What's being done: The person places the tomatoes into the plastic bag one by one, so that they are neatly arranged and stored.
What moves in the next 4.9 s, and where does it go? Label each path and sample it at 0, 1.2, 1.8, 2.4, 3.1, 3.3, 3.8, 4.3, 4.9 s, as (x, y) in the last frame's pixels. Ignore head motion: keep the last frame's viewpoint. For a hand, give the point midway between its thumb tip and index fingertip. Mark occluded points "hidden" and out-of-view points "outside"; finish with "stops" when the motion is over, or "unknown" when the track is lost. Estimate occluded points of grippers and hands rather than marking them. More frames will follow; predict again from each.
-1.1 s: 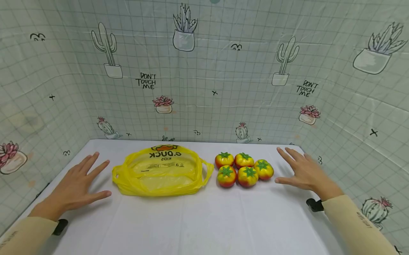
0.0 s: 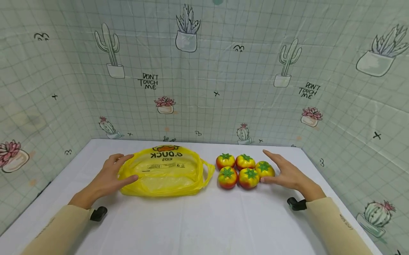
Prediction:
yellow-red tomato: (265, 171) (267, 171) (265, 171) (266, 170) (267, 164) (265, 159) (249, 153) (230, 151) (207, 152)
left hand: (138, 165) (143, 171) stops
right hand: (263, 163) (262, 166) (261, 168) (262, 167) (263, 161) (261, 157) (247, 151) (227, 150) (204, 151)

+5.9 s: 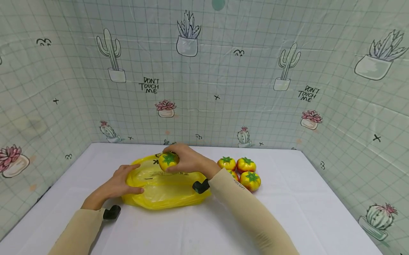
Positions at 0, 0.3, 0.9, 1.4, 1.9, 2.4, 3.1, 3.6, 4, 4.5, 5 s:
yellow-red tomato: (169, 162) (160, 166) (153, 170) stops
right hand: (167, 161) (158, 165) (152, 168) (149, 169) (148, 168) (150, 166) (163, 166) (183, 166) (201, 168) (224, 170) (242, 174)

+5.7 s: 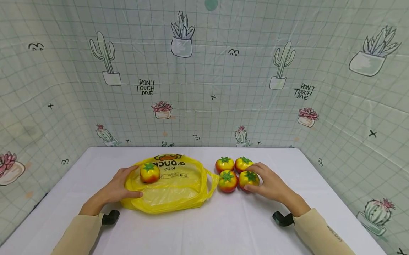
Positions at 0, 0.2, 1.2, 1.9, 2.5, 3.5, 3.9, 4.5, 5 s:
yellow-red tomato: (249, 181) (249, 181) (249, 181) (251, 181) (252, 176) (229, 171) (214, 168) (191, 165) (178, 164)
right hand: (246, 178) (245, 178) (246, 179) (247, 178) (248, 175) (226, 171) (212, 168) (190, 164) (176, 164)

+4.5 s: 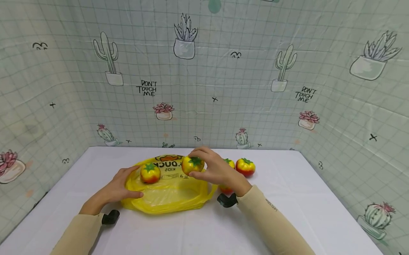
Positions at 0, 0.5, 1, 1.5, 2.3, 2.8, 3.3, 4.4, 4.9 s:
yellow-red tomato: (192, 166) (179, 165) (170, 164) (170, 168) (171, 170) stops
right hand: (191, 165) (177, 165) (167, 164) (167, 168) (169, 169) (168, 169) (168, 169) (171, 167) (183, 170)

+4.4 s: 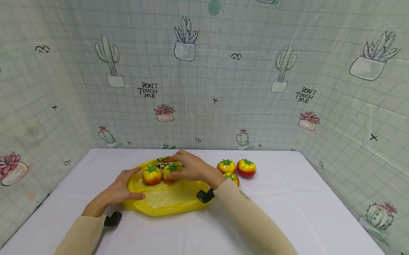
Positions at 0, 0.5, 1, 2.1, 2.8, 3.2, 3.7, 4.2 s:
right hand: (172, 168) (184, 171) (200, 169) (231, 158) (241, 157) (245, 157) (245, 160) (246, 161)

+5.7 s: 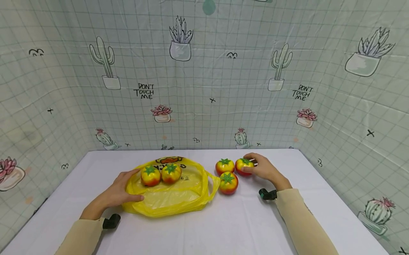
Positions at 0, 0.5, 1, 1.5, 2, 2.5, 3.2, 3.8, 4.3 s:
yellow-red tomato: (245, 167) (245, 166) (245, 164) (243, 161) (240, 159) (237, 158) (230, 160) (224, 162) (221, 164)

